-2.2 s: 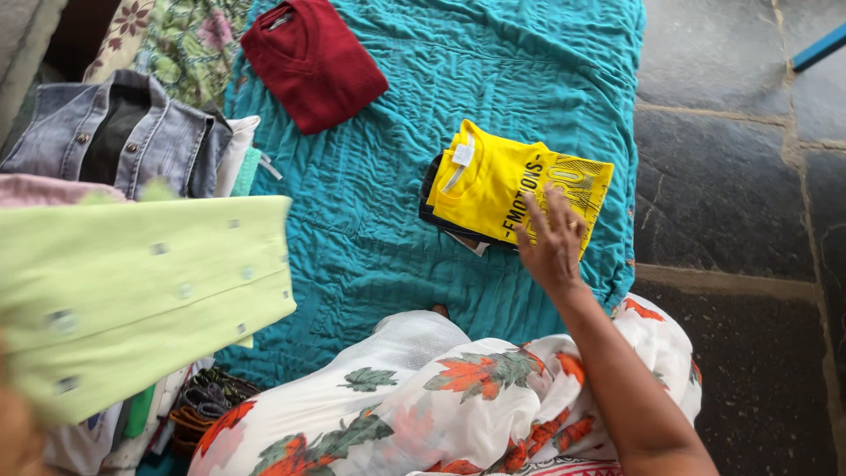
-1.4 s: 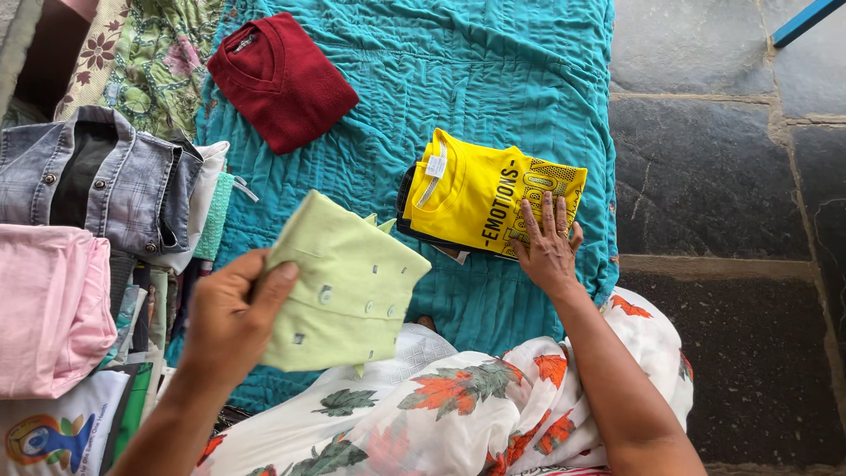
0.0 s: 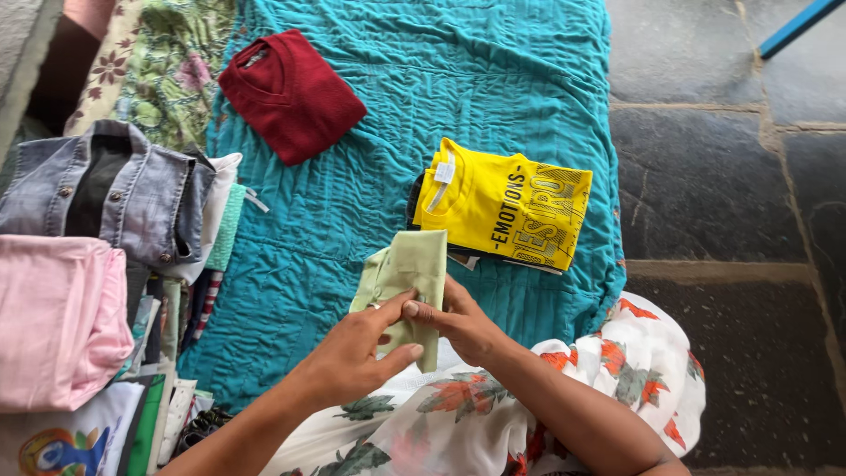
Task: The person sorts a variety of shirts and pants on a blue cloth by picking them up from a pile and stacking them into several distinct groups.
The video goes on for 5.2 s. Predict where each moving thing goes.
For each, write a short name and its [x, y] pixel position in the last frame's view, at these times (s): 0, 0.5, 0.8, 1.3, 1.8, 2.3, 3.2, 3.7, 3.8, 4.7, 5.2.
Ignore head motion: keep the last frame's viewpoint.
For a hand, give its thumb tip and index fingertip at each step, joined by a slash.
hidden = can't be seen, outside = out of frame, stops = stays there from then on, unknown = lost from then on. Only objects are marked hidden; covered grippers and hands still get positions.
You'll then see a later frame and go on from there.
light green button-up shirt: [403, 284] [407, 258] [449, 162] [488, 194] [512, 201] stops
white T-shirt with yoga logo: [63, 439] [63, 439] [63, 439] [63, 439] [63, 439] [63, 439] [63, 439] [17, 431] [6, 429] [332, 266] [417, 188]
left hand: [415, 347]/[415, 291] [386, 358]/[388, 337] [386, 360]/[383, 331] [389, 370]/[394, 324] [389, 379]/[395, 327] [351, 355]/[355, 296] [141, 430]/[85, 419] [82, 441]/[77, 428] [50, 451]/[47, 439] [267, 240]/[284, 233] [438, 154]/[439, 155]
right hand: [415, 306]/[406, 276] [419, 275]/[405, 241] [509, 192]/[495, 162] [534, 204]/[536, 190] [563, 214]/[583, 189] [506, 215]/[525, 175] [487, 255]/[496, 206] [488, 264]/[493, 224] [487, 266]/[492, 225] [439, 324]/[408, 292] [473, 148]/[412, 148]

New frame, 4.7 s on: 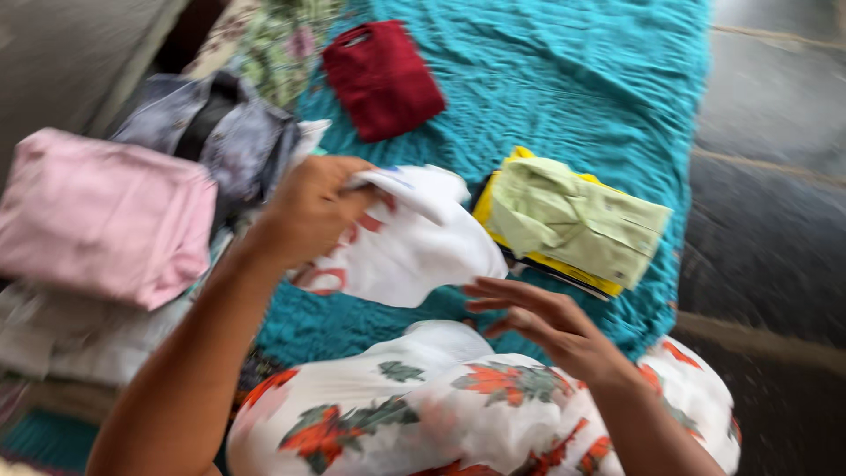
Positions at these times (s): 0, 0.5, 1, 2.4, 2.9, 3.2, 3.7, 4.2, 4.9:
white T-shirt with yoga logo: [410, 238] [506, 180] [568, 207] [573, 208] [564, 209] stops
pale grey striped shirt: [86, 337] [86, 337] [86, 337] [86, 337] [86, 337] [86, 337] [78, 315] [109, 307] [455, 236]
left hand: [375, 194]/[388, 193] [549, 146]/[547, 148] [625, 303]/[635, 263] [340, 311]/[336, 286] [274, 328]/[254, 303] [212, 337]/[176, 319] [147, 339]/[135, 332] [48, 288]/[27, 285] [454, 314]/[456, 267]
right hand: [512, 309]/[482, 275] [577, 150]/[513, 142] [654, 201]/[627, 201] [630, 246]/[659, 213] [560, 226]/[585, 194] [562, 234]/[591, 191] [545, 266]/[564, 221] [484, 296]/[494, 243] [459, 258]/[447, 247]

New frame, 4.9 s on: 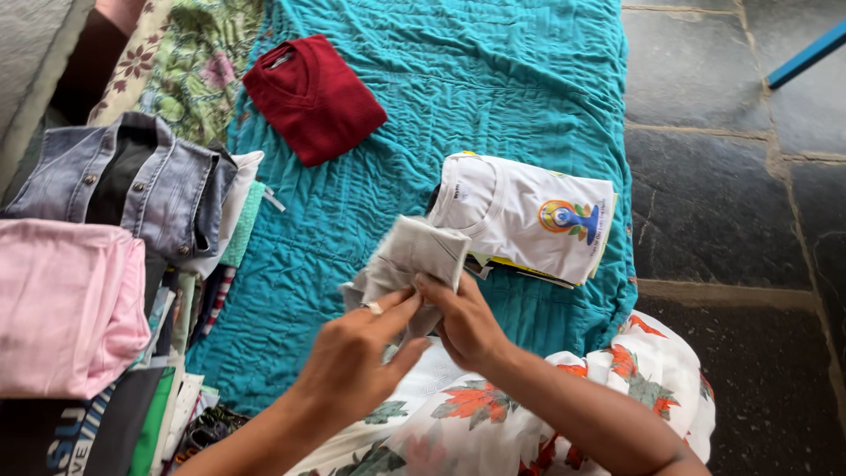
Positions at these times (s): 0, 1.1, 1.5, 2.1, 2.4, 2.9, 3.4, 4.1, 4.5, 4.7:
pale grey striped shirt: [407, 268] [515, 212] [507, 205] stops
dark grey printed T-shirt: [73, 426] [73, 426] [73, 426] [73, 426] outside outside outside [432, 238] [504, 209] [503, 205]
left hand: [422, 343]/[417, 293] [373, 341]/[373, 283] [259, 332]/[228, 307] [169, 395]/[127, 382] [147, 400]/[128, 382] outside [151, 344]/[151, 306] [362, 357]/[362, 313] [368, 353]/[370, 317] [366, 351]/[368, 306]
right hand: [420, 279]/[406, 267] [598, 208]/[608, 188] [557, 212]/[571, 181] [548, 211]/[563, 172] [544, 228]/[556, 186] [527, 264]/[527, 217] [460, 337]/[428, 298] [479, 247]/[468, 210] [561, 211]/[560, 197] [564, 214]/[572, 190]

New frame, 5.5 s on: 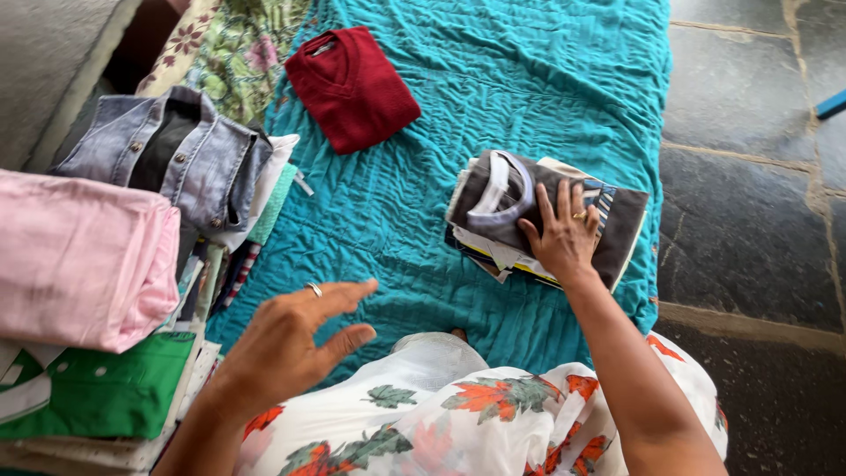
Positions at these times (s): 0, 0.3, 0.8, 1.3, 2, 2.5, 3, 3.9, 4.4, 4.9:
green polo with white collar: [93, 386] [93, 386] [93, 386] [62, 373] [365, 304] [458, 240] [534, 204] stops
left hand: [370, 335]/[368, 286] [265, 308]/[250, 277] [202, 368]/[163, 352] [141, 370]/[125, 361] [359, 296]/[358, 275] [399, 322]/[398, 276] [408, 330]/[407, 283] [406, 338]/[407, 287] [385, 345]/[387, 287] [237, 329]/[219, 298]
right hand: [524, 218]/[547, 181] [528, 218]/[547, 182] [526, 209]/[549, 170] [519, 262]/[527, 222] [443, 318]/[416, 280] [459, 239]/[452, 213] [581, 207]/[579, 192] [603, 228]/[616, 197] [516, 217]/[540, 178] [517, 221]/[539, 182]

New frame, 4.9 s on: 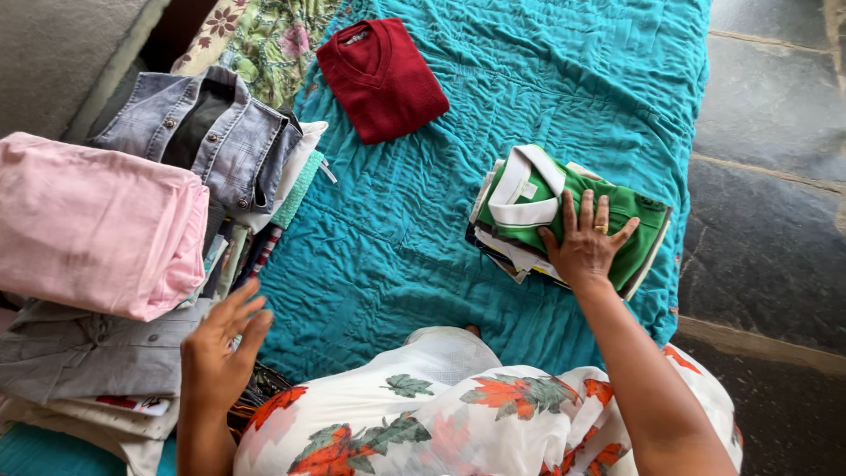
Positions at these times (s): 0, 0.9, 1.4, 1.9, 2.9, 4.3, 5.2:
grey button-up shirt: [93, 354] [93, 354] [93, 354] [30, 394] [263, 340] [573, 214] [577, 198]
left hand: [270, 315]/[253, 284] [201, 362]/[176, 338] [207, 360]/[180, 343] [203, 344]/[184, 326] [277, 282]/[290, 251] [450, 340]/[452, 291] [323, 314]/[312, 281]
right hand: [542, 230]/[567, 192] [525, 256]/[549, 218] [528, 279]/[541, 247] [534, 278]/[546, 252] [478, 343]/[458, 309] [617, 228]/[621, 214] [561, 213]/[583, 180]

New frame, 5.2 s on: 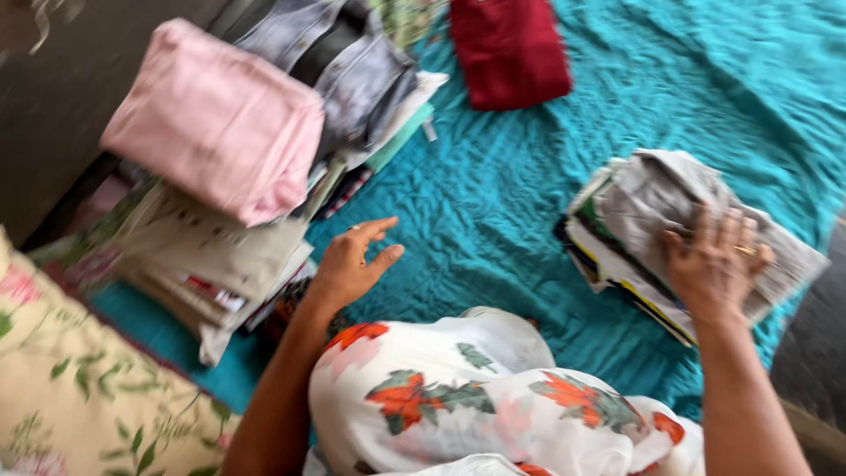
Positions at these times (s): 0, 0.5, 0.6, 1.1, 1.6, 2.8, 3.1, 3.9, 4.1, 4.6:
beige patterned polo shirt: [211, 245] [211, 245] [211, 245] [175, 239] [278, 246] [721, 204] [670, 231] [686, 236] [675, 238] [687, 234]
left hand: [402, 259]/[396, 225] [289, 259]/[269, 236] [274, 252]/[265, 237] [218, 250]/[217, 241] [246, 216]/[253, 199] [534, 404]/[565, 372] [522, 412]/[550, 366] [516, 411]/[543, 359] [512, 413]/[541, 357] [509, 413]/[543, 350]
right hand: [668, 234]/[706, 206] [668, 235]/[716, 198] [660, 246]/[706, 209] [643, 302]/[677, 261] [587, 342]/[585, 295] [792, 253]/[805, 210] [726, 268]/[741, 243] [765, 281]/[842, 258] [743, 296]/[812, 271] [696, 236]/[750, 211]

